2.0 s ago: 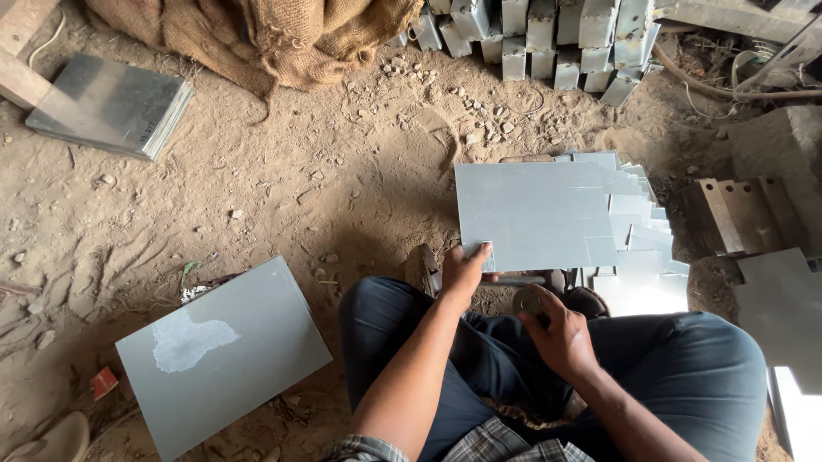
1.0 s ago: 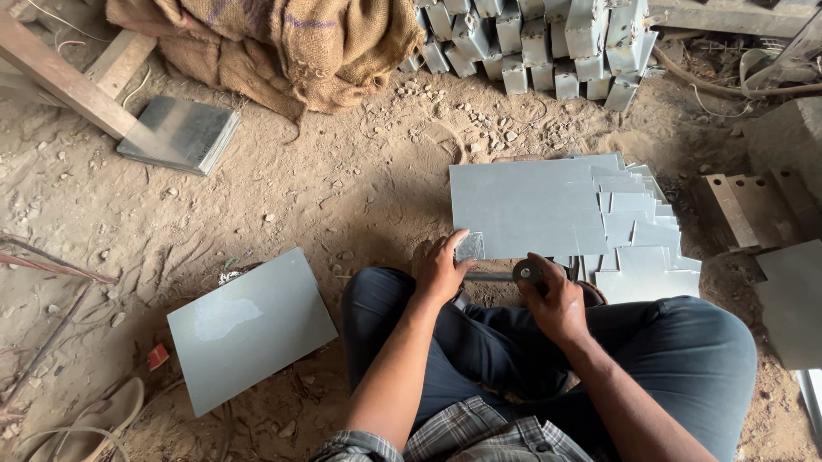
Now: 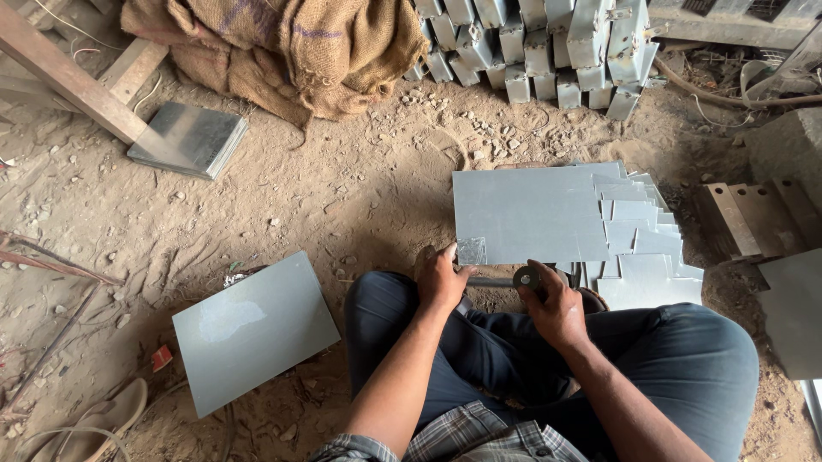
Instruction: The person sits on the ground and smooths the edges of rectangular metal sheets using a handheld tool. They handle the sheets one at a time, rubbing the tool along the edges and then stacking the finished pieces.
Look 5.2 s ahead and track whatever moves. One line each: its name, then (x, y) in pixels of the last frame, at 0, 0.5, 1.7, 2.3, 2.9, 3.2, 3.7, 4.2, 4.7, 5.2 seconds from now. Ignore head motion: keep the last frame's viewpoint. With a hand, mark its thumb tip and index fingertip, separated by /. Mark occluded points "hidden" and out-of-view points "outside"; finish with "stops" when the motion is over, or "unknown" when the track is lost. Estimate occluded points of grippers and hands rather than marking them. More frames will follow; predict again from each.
dark round disc tool: (527, 278) (526, 278) (547, 291) (544, 294) (539, 295) (537, 291) (535, 282) (518, 266) (492, 238) (492, 255)
left hand: (476, 268)/(453, 242) (475, 267)/(454, 244) (463, 278)/(451, 263) (465, 281)/(456, 272) (465, 280)/(457, 274) (466, 281)/(460, 280) (454, 260)/(453, 251) (483, 246)/(492, 254) (480, 248)/(489, 250) (480, 249)/(489, 259)
right hand: (520, 288)/(532, 261) (521, 286)/(533, 260) (539, 301)/(551, 271) (534, 303)/(547, 273) (532, 304)/(543, 276) (533, 299)/(537, 274) (530, 291)/(541, 264) (513, 277)/(520, 249) (491, 242)/(491, 225) (489, 255)/(492, 237)

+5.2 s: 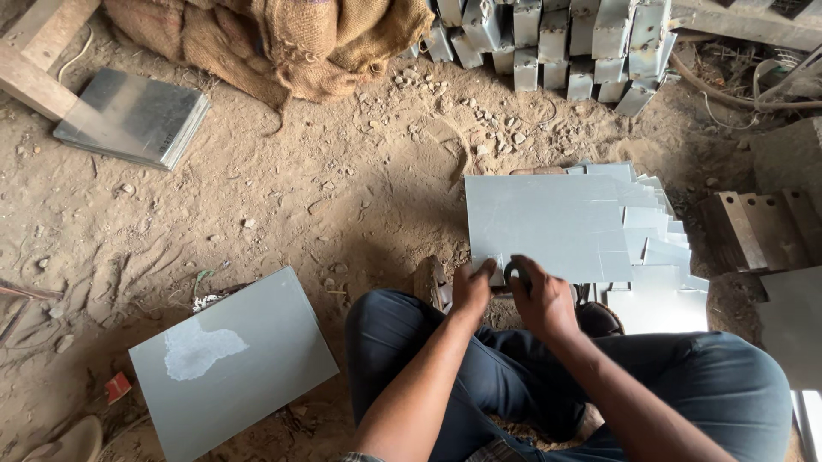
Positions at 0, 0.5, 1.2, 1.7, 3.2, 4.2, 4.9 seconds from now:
dark round disc tool: (515, 275) (518, 280) (514, 252) (495, 239) (484, 243) (494, 245) (456, 246)
right hand: (512, 275)/(514, 253) (514, 285)/(518, 261) (516, 255)/(519, 236) (490, 243)/(487, 237) (478, 248)/(476, 241) (487, 251)/(486, 245) (457, 252)/(454, 242)

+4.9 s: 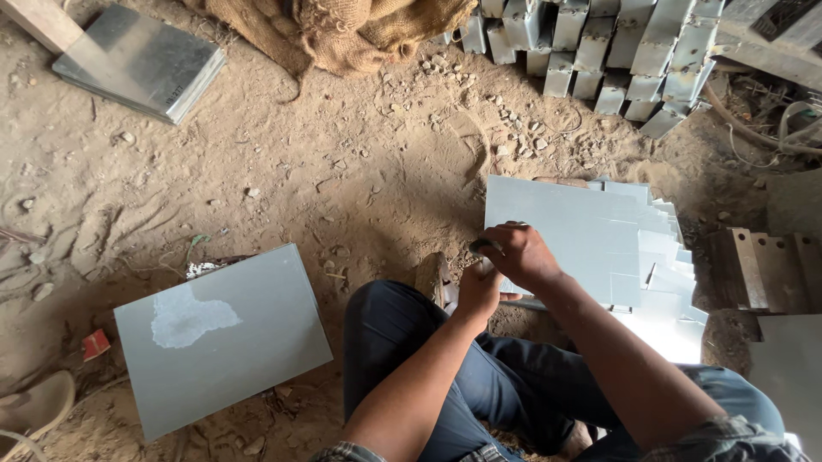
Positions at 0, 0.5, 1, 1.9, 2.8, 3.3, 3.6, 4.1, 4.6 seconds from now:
large grey rectangular metal sheet: (561, 239) (563, 241) (559, 241) (563, 239) (561, 236) (559, 232) (559, 232) (549, 216) (547, 218)
small square metal template: (496, 276) (498, 278) (498, 273) (497, 271) (497, 271) (503, 260) (496, 266) (551, 326) (507, 237)
dark round disc tool: (483, 245) (480, 252) (547, 260) (530, 245) (532, 247) (560, 331) (598, 309) (624, 282) (590, 290)
left hand: (504, 262)/(513, 270) (500, 267)/(508, 268) (505, 264)/(515, 268) (503, 263)/(512, 266) (504, 259)/(514, 263) (520, 265)/(506, 258) (514, 270)/(501, 262) (567, 321)/(562, 316) (520, 233)/(500, 220)
right hand: (483, 250)/(481, 240) (477, 253)/(471, 253) (541, 263)/(543, 256) (522, 252)/(520, 246) (518, 251)/(520, 246) (558, 336)/(555, 323) (600, 312)/(590, 309) (624, 286)/(613, 277) (597, 291)/(585, 282)

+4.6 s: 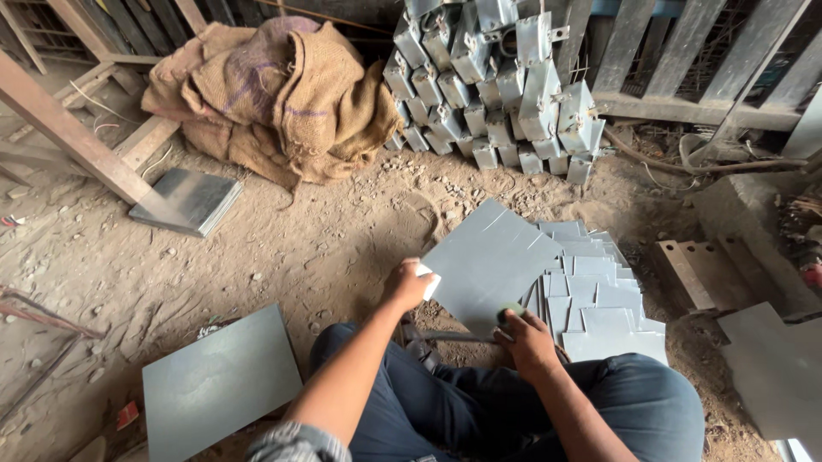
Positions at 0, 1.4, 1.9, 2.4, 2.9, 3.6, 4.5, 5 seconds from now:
large grey rectangular metal sheet: (488, 266) (485, 285) (486, 282) (477, 279) (478, 276) (480, 277) (474, 271) (481, 264)
small square metal template: (428, 280) (427, 328) (426, 328) (433, 326) (438, 321) (448, 324) (438, 318) (446, 310)
dark round disc tool: (511, 314) (523, 312) (525, 321) (525, 316) (529, 323) (536, 324) (524, 312) (526, 308)
left hand: (434, 274)/(421, 267) (425, 317)/(427, 309) (433, 321)/(430, 315) (437, 325)/(420, 298) (436, 323)/(434, 323) (440, 323)/(435, 321) (446, 335)/(428, 316) (446, 325)/(432, 310)
right hand: (513, 313)/(508, 309) (522, 312)/(524, 308) (522, 323)/(528, 318) (522, 316)/(527, 312) (526, 322)/(529, 319) (534, 322)/(550, 315) (520, 311)/(521, 302) (523, 308)/(532, 295)

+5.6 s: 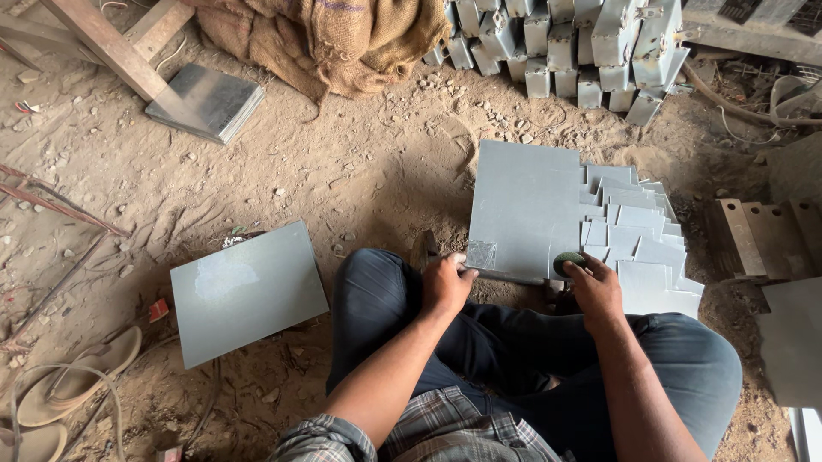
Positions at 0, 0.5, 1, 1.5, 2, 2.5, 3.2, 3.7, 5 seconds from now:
large grey rectangular metal sheet: (525, 209) (527, 210) (527, 210) (527, 209) (526, 209) (525, 211) (514, 205) stops
small square metal template: (482, 254) (482, 254) (482, 254) (482, 254) (482, 254) (482, 257) (468, 249) (467, 253) (461, 252)
dark round disc tool: (569, 264) (570, 265) (572, 265) (574, 264) (578, 262) (563, 264) (507, 273) (491, 262) (491, 252)
left hand: (476, 270)/(467, 258) (472, 267)/(466, 264) (469, 267)/(464, 265) (469, 267)/(464, 266) (461, 269)/(461, 265) (474, 240)/(472, 245) (477, 239)/(482, 246) (474, 243)/(485, 251) (470, 245)/(480, 252)
right hand: (567, 264)/(577, 253) (569, 265)/(578, 254) (570, 264)/(580, 255) (572, 263)/(583, 254) (579, 262)/(592, 252) (562, 261)/(561, 261) (503, 276)/(507, 277) (487, 263)/(499, 260) (483, 248)/(497, 260)

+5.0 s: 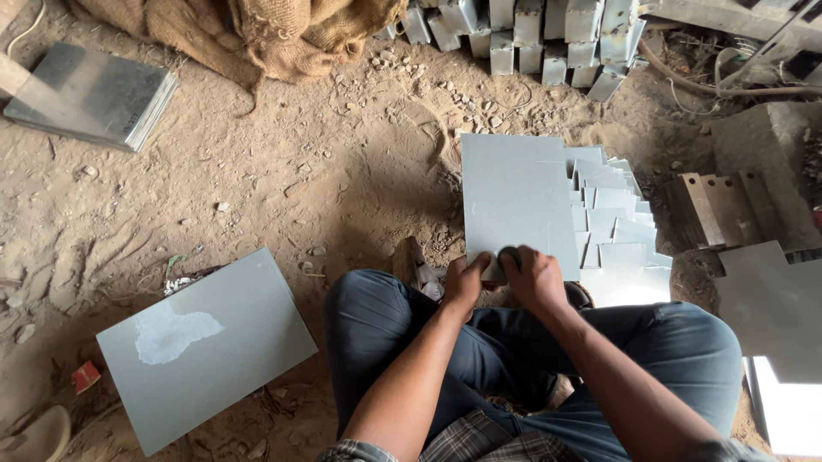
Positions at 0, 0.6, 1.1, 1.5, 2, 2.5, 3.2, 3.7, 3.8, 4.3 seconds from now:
dark round disc tool: (510, 258) (512, 269) (509, 266) (507, 247) (508, 247) (507, 245) (513, 281) (506, 237) (501, 233) (486, 237)
right hand: (502, 256)/(515, 265) (508, 268)/(520, 277) (506, 267)/(511, 271) (502, 243)/(512, 252) (502, 245)/(512, 251) (502, 242)/(513, 251) (506, 286)/(510, 285) (501, 242)/(506, 235) (497, 241)/(500, 233) (479, 244)/(480, 237)

